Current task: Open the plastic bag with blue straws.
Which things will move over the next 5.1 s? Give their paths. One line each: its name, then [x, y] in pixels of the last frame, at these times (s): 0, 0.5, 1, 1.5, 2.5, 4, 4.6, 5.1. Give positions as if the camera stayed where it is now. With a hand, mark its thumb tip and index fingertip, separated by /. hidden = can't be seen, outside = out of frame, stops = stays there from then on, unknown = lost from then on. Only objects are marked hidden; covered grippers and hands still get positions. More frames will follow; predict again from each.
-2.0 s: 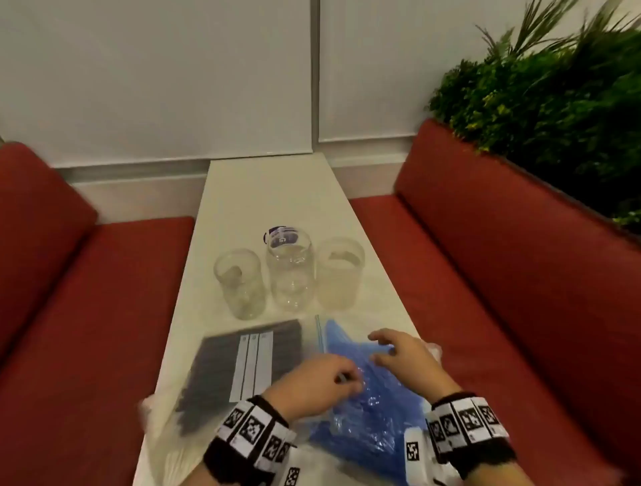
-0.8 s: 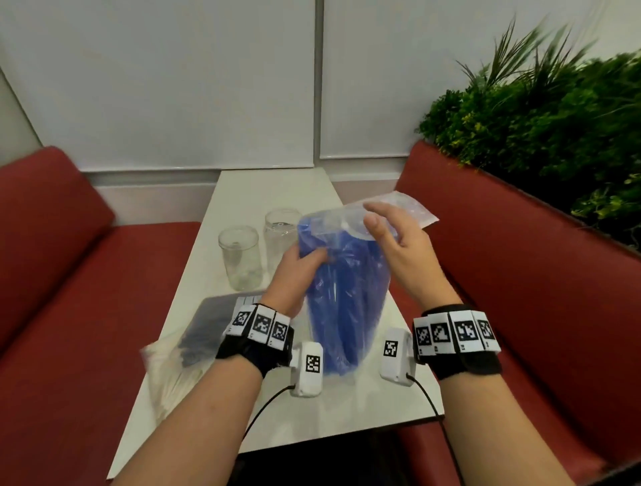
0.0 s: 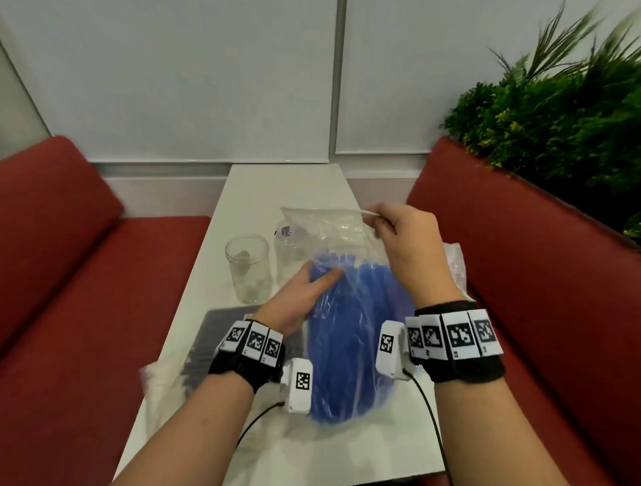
clear plastic bag of blue straws: [351, 326] [339, 365] [352, 347] [331, 336] [297, 349] [321, 337] [327, 339] [335, 345]
left hand: [344, 268]/[345, 264] [326, 251]/[336, 277] [319, 187]/[326, 193] [252, 196]/[249, 182] [263, 189]/[271, 192] [207, 196]/[215, 195] [348, 223]/[342, 227] [334, 246]/[349, 228]
right hand: [369, 216]/[362, 217] [356, 269]/[356, 268] [405, 253]/[396, 233] [446, 217]/[433, 212] [280, 183]/[283, 189] [453, 219]/[442, 215] [452, 208]/[435, 201] [443, 200]/[425, 174]

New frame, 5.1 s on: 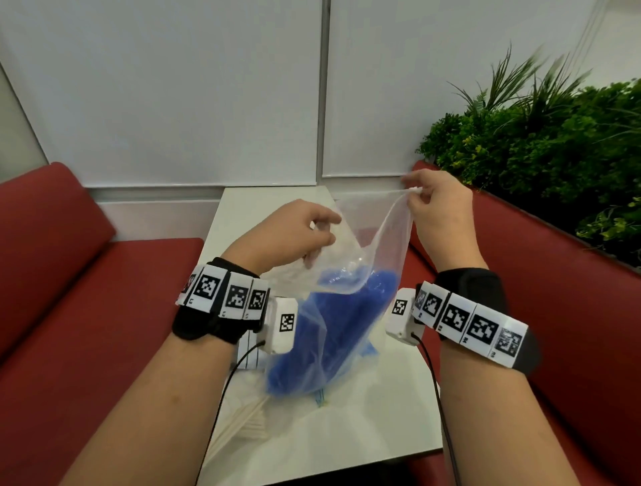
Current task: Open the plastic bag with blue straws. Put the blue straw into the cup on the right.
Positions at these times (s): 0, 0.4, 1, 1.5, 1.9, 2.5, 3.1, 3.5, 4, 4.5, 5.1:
clear plastic bag of blue straws: [335, 311] [338, 310] [331, 325] [338, 334] [337, 336] [339, 346] [344, 349] [345, 358] [353, 329] [359, 323] [359, 327]
left hand: [330, 235]/[342, 221] [317, 216]/[319, 195] [316, 297]/[324, 285] [331, 278]/[353, 280] [318, 268]/[326, 281] [360, 292]/[350, 245] [315, 256]/[322, 269] [326, 286]/[338, 294] [310, 279]/[321, 276] [356, 289]/[338, 281] [361, 319]/[333, 271]
right hand: [416, 196]/[402, 177] [361, 253]/[412, 223] [377, 285]/[366, 269] [364, 266]/[361, 277] [377, 248]/[365, 265] [375, 260]/[366, 272] [361, 281]/[358, 285] [364, 288]/[367, 287] [387, 305]/[380, 307] [393, 302]/[394, 278] [379, 284]/[378, 284]

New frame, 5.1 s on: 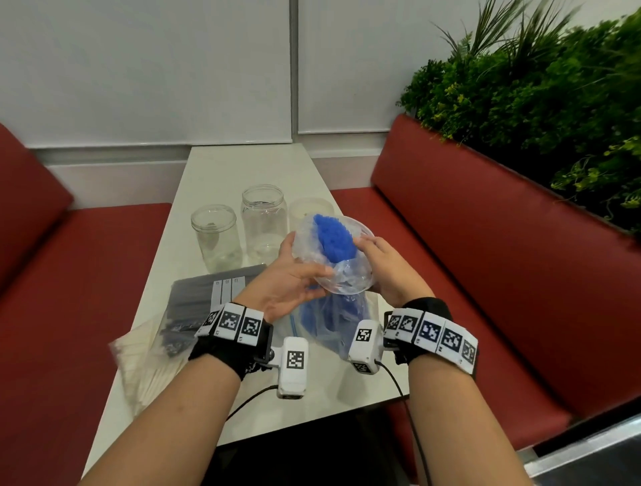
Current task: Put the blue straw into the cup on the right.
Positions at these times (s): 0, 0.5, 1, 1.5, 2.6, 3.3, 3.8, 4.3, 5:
left hand: [334, 277]/[304, 229] [319, 294]/[306, 250] [293, 247]/[302, 254] [303, 238]/[312, 246] [296, 258]/[303, 260] [323, 298]/[319, 258] [321, 285]/[303, 255] [310, 275]/[295, 240] [319, 277]/[305, 250]
right hand: [352, 240]/[353, 241] [350, 284]/[345, 249] [355, 279]/[334, 250] [342, 264]/[334, 244] [352, 262]/[338, 249] [370, 288]/[348, 267] [355, 248]/[344, 246] [338, 270]/[344, 242] [342, 241]/[347, 244]

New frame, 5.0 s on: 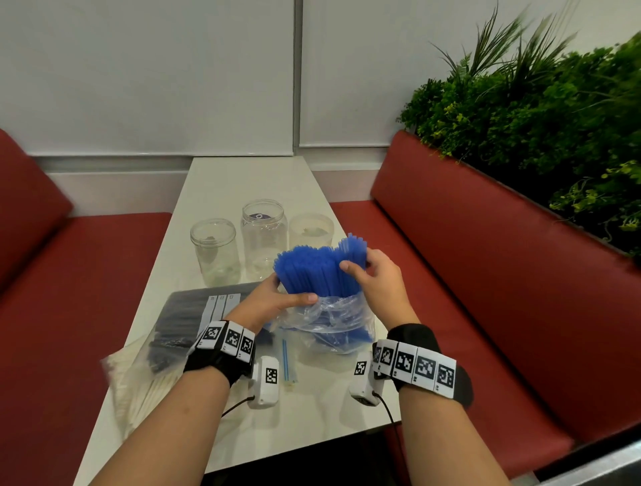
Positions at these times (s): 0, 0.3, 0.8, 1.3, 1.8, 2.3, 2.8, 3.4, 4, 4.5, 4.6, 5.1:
clear plastic bag of blue straws: [322, 299] [320, 302] [318, 304] [314, 300] [319, 298] [313, 296] [316, 296] [320, 298] [314, 305] [322, 280] [321, 278] [316, 267]
small bunch of blue straws: hidden hidden [344, 262] [358, 236] [361, 139] [324, 207] [319, 226] [308, 227] stops
small bunch of blue straws: hidden hidden hidden hidden hidden hidden hidden hidden hidden [344, 236] [346, 230] [343, 213]
left hand: [318, 297]/[305, 269] [314, 297]/[300, 271] [310, 300]/[299, 273] [310, 299]/[299, 276] [311, 294]/[300, 273] [307, 291]/[294, 269] [312, 290]/[296, 269] [312, 295]/[302, 274] [313, 308]/[312, 282] [316, 273]/[309, 258] [317, 270]/[308, 255] [313, 261]/[302, 249]
right hand: [342, 261]/[347, 264] [339, 271]/[342, 261] [336, 277]/[338, 275] [339, 212]/[342, 220] [346, 92]/[360, 116] [305, 183]/[315, 195] [306, 216]/[311, 207] [340, 180]/[332, 176] [343, 285]/[332, 274] [337, 257]/[331, 253] [337, 249]/[333, 245] [332, 229]/[335, 231]

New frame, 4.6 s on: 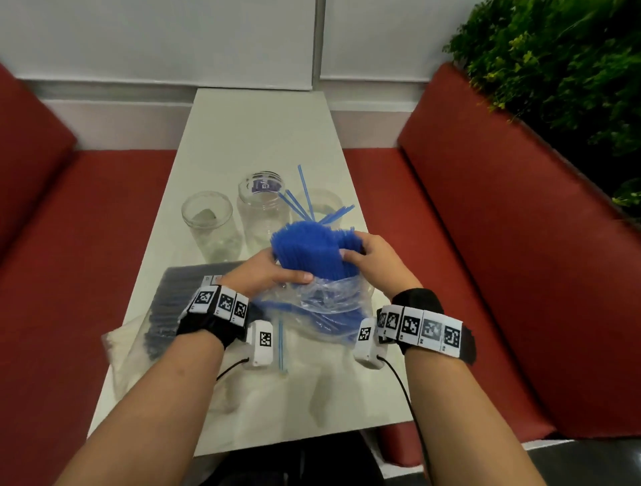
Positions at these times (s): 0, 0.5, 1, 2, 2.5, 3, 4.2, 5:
clear plastic bag of blue straws: [319, 284] [313, 273] [316, 270] [311, 275] [310, 276] [313, 276] [308, 279] [308, 278]
small bunch of blue straws: [350, 243] [348, 220] [366, 205] [334, 161] [340, 188] stops
left hand: [313, 281]/[308, 252] [309, 270]/[302, 245] [313, 265]/[302, 240] [302, 273]/[298, 251] [301, 275]/[299, 252] [301, 273]/[300, 248] [295, 277]/[297, 253] [294, 277]/[292, 249]
right hand: [339, 252]/[336, 245] [336, 229]/[339, 231] [342, 188]/[353, 209] [318, 140]/[328, 148] [319, 161]/[320, 149] [336, 256]/[332, 233] [322, 259]/[312, 251] [320, 260]/[312, 252]

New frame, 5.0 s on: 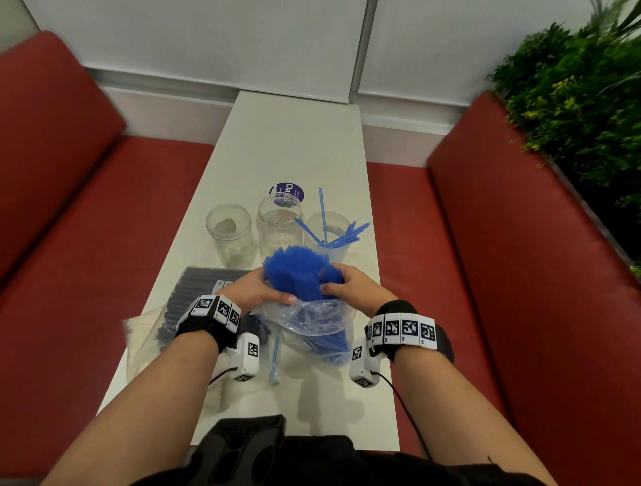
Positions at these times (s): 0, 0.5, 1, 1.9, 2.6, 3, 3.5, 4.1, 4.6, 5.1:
small bunch of blue straws: [332, 277] [335, 265] [333, 273] [365, 163] [334, 213] [328, 233] [328, 233] hidden hidden hidden
left hand: [294, 302]/[298, 274] [293, 310]/[296, 280] [291, 309]/[296, 282] [293, 312]/[294, 279] [291, 308]/[294, 283] [291, 309]/[295, 282] [292, 309]/[294, 282] [293, 310]/[295, 281] [288, 314]/[291, 291] [290, 313]/[292, 290]
right hand: [321, 289]/[315, 280] [322, 272]/[320, 263] [322, 273]/[321, 265] [352, 117]/[367, 125] [327, 186]/[340, 174] [313, 206]/[321, 189] [346, 206]/[349, 192] [322, 222]/[325, 202] [325, 288]/[324, 264] [322, 278]/[321, 268]

